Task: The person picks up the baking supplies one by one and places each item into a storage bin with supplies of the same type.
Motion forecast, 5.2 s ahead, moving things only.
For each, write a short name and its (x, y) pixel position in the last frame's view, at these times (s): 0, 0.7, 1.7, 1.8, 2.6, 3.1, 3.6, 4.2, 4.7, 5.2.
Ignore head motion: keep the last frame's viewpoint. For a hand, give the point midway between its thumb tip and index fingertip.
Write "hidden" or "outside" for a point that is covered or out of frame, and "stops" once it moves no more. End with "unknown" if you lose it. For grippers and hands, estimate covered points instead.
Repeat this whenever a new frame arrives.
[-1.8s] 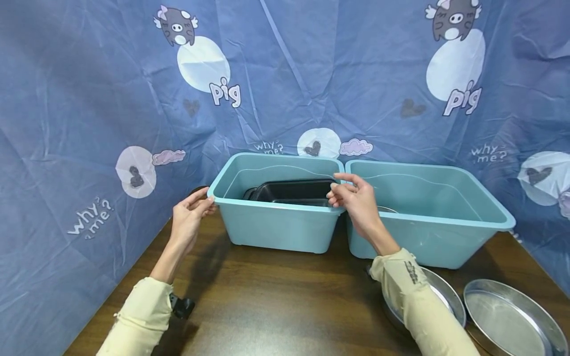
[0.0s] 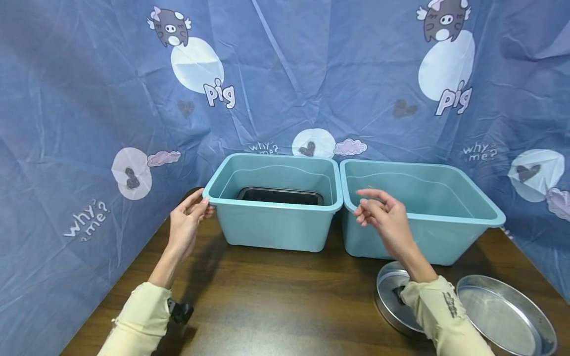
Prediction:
left hand: (208, 193) (226, 211) (301, 246) (306, 248) (330, 259) (344, 263) (348, 263) (355, 266) (364, 270) (372, 274)
right hand: (352, 195) (390, 199) (477, 205) (481, 207) (492, 210) (487, 209) stops

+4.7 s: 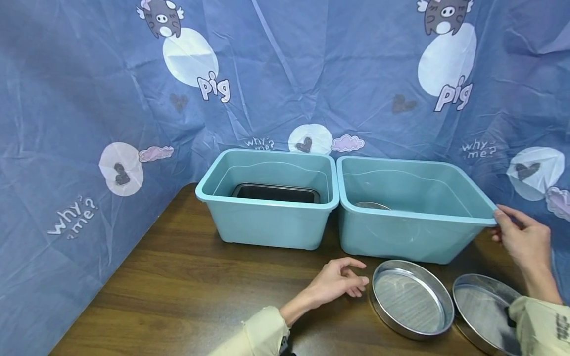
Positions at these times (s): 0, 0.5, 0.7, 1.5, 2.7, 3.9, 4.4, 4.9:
round steel sieve: (412, 299) (412, 299) (412, 299) (412, 299) (412, 299) (413, 298) (419, 295) (425, 294)
left hand: (361, 269) (368, 273) (369, 274) (371, 277) (371, 276) (371, 274) (374, 271) (379, 269)

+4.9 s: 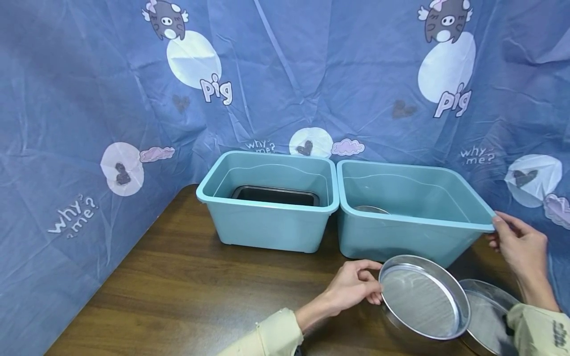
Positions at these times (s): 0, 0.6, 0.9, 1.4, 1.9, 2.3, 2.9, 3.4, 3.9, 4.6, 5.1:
round steel sieve: (424, 298) (427, 290) (431, 286) (433, 274) (434, 262) (435, 255) (438, 243) (434, 232) (429, 221) (424, 211) (421, 206)
left hand: (379, 272) (380, 266) (383, 261) (382, 251) (381, 241) (382, 235) (384, 225) (382, 216) (379, 208) (377, 201) (377, 197)

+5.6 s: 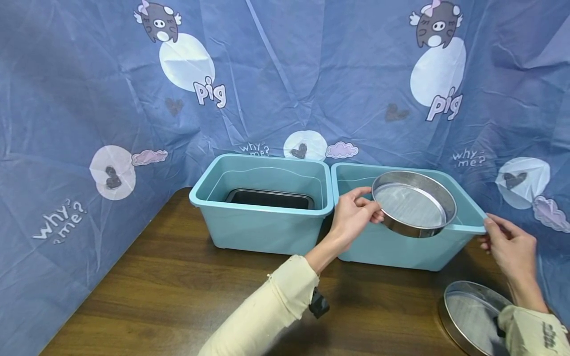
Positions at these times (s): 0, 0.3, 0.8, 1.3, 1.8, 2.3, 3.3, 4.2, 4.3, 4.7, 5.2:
round steel sieve: (413, 204) (413, 202) (414, 197) (410, 195) (406, 192) (406, 190) (378, 209) stops
left hand: (370, 195) (370, 193) (371, 191) (370, 189) (367, 185) (366, 184) (369, 187) (374, 198) (375, 200) (382, 213) (396, 238)

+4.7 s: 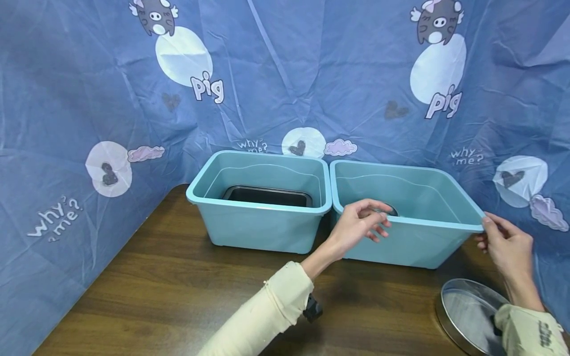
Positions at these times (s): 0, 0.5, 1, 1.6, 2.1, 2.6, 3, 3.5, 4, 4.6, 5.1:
left hand: (381, 212) (394, 236) (400, 249) (412, 264) (422, 273) (426, 282) (433, 287) (435, 292) stops

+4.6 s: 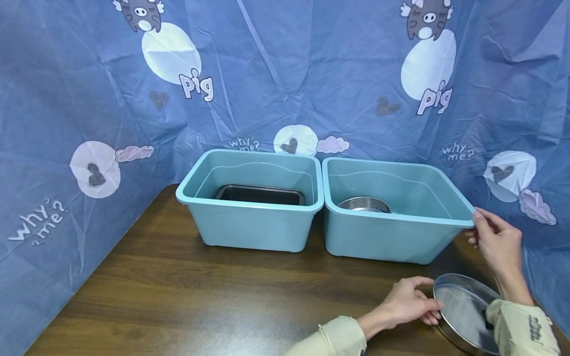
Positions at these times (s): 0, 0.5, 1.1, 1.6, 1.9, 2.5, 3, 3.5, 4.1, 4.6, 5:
round steel sieve: (476, 314) (476, 315) (476, 315) (474, 315) (473, 315) (468, 314) (467, 314) (467, 311) (463, 310) (455, 307) (449, 304)
left hand: (431, 289) (431, 289) (430, 289) (427, 288) (425, 286) (421, 284) (420, 284) (421, 281) (418, 279) (412, 276) (406, 274)

